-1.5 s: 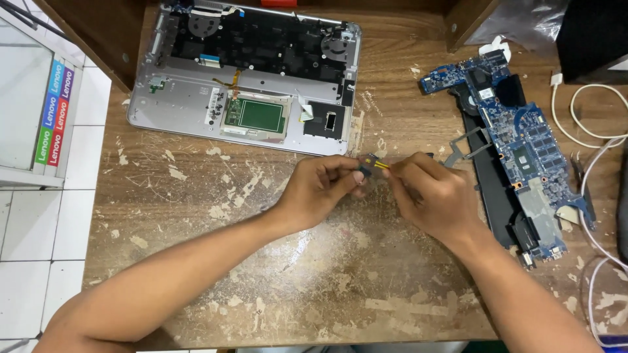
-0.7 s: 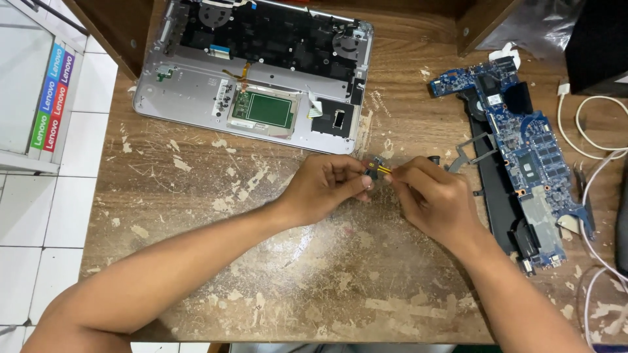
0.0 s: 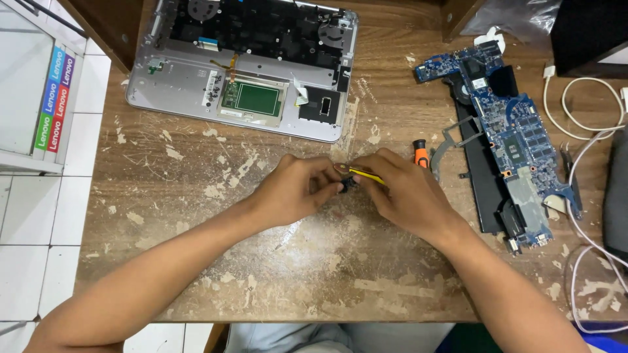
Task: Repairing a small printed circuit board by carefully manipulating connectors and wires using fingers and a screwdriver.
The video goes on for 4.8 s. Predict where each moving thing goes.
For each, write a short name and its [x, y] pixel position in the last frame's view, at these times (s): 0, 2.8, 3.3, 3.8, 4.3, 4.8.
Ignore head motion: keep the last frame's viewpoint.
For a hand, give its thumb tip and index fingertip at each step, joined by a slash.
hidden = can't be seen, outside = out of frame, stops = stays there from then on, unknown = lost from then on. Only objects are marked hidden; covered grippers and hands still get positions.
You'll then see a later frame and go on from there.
yellow-handled brush tool: [373, 177] [354, 184] [351, 182] [371, 172] [388, 173] [364, 177]
right hand: [360, 176]/[353, 164] [364, 193]/[358, 194] [359, 191]/[353, 191] [356, 173]/[362, 174] [375, 170]/[380, 171] [376, 176]/[381, 183]

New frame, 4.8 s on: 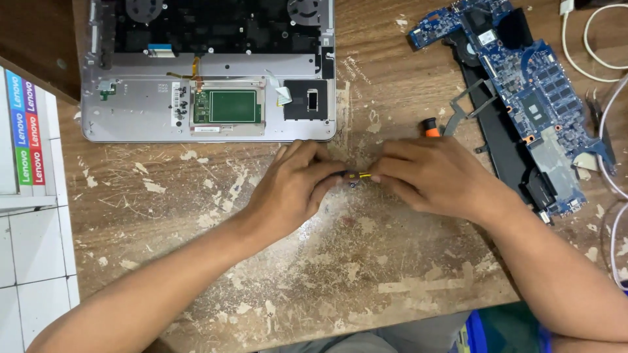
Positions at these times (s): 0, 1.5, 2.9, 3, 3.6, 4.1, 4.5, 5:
small blue circuit board: [351, 179] [345, 179] [346, 184] [346, 184] [346, 184] [343, 186] [342, 177] [338, 162]
yellow-handled brush tool: [367, 176] [358, 189] [358, 188] [357, 188] [356, 188] [371, 173] [404, 196] [384, 202]
left hand: [339, 181]/[343, 173] [320, 184]/[337, 184] [325, 182]/[336, 186] [324, 182]/[336, 187] [323, 181]/[336, 187] [335, 194]/[344, 185] [341, 192]/[342, 173] [347, 187]/[341, 149]
right hand: [380, 173]/[387, 179] [371, 192]/[373, 196] [372, 188]/[372, 191] [372, 187]/[371, 191] [367, 186]/[375, 193] [372, 175]/[385, 182] [381, 172]/[394, 180] [369, 186]/[374, 189]

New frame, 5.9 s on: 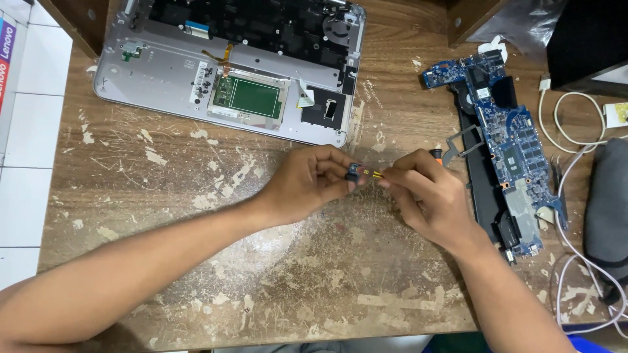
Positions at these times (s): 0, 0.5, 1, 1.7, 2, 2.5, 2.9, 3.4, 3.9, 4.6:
small blue circuit board: [352, 172] [362, 185] [358, 173] [354, 170] [355, 171] [357, 172] [358, 177] [354, 171] [352, 170] [356, 181]
yellow-handled brush tool: [381, 176] [373, 192] [372, 182] [410, 185] [373, 175] [379, 173] [383, 184] [379, 174] [386, 170] [368, 186]
left hand: [350, 188]/[359, 171] [346, 200]/[357, 187] [349, 189]/[357, 182] [352, 188]/[356, 178] [355, 188]/[360, 179] [352, 186]/[360, 179] [352, 192]/[362, 180] [349, 187]/[360, 176] [348, 182]/[359, 176] [353, 198]/[358, 186]
right hand: [388, 174]/[377, 180] [382, 195]/[373, 200] [377, 181]/[378, 186] [390, 182]/[391, 186] [382, 174]/[383, 181] [382, 175]/[388, 183] [373, 182]/[379, 187] [383, 180]/[384, 188] [386, 169]/[394, 180] [372, 187]/[379, 197]

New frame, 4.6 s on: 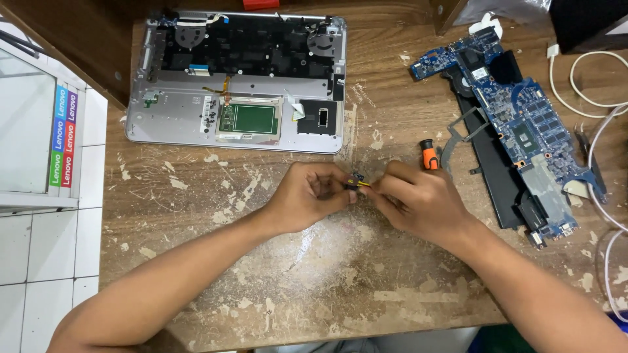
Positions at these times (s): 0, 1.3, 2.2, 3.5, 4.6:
small blue circuit board: [354, 181] [356, 176] [354, 171] [353, 170] [350, 165]
yellow-handled brush tool: [367, 184] [369, 185] [386, 183] stops
left hand: [354, 199]/[357, 186] [350, 190]/[358, 182] [348, 186]/[354, 180] [348, 187]/[353, 182] [347, 180]/[352, 176]

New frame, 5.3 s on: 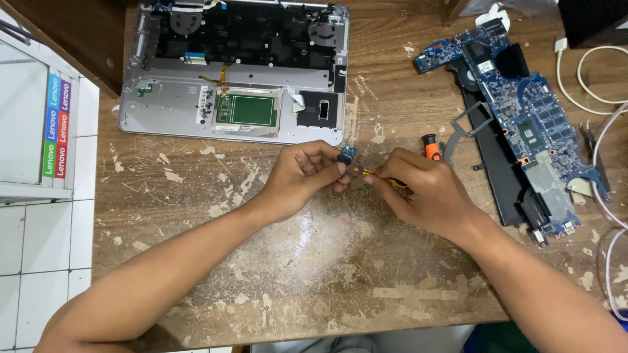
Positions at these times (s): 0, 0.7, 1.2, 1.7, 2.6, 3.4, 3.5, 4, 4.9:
small blue circuit board: [346, 155] [356, 176] [348, 156] [345, 153] [347, 156] [352, 165] [348, 159] [349, 160] [355, 171]
yellow-handled brush tool: [387, 179] [382, 182] [383, 177] [373, 172] [374, 172] [374, 172] [375, 171] [375, 172] [371, 175]
left hand: [345, 172]/[350, 168] [354, 189]/[356, 188] [346, 174]/[352, 170] [345, 169]/[348, 169] [349, 178]/[348, 179] [349, 180]/[351, 179] [347, 176]/[350, 175] [347, 179]/[350, 178] [350, 186]/[354, 183]

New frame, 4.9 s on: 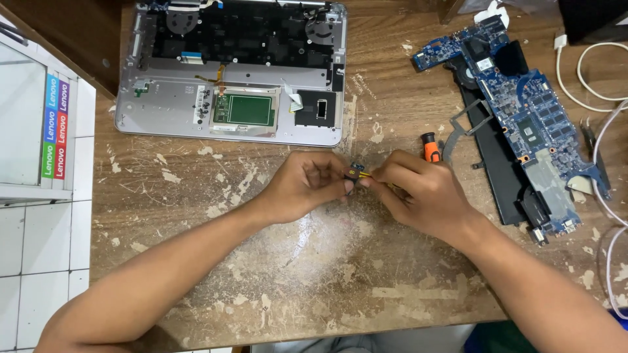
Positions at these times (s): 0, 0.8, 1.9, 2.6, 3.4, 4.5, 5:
small blue circuit board: [354, 172] [356, 172] [350, 164] [347, 161] [350, 165] [345, 159] [353, 168]
yellow-handled brush tool: [370, 176] [369, 176] [373, 173] [388, 181] [386, 179] [385, 177] [376, 174]

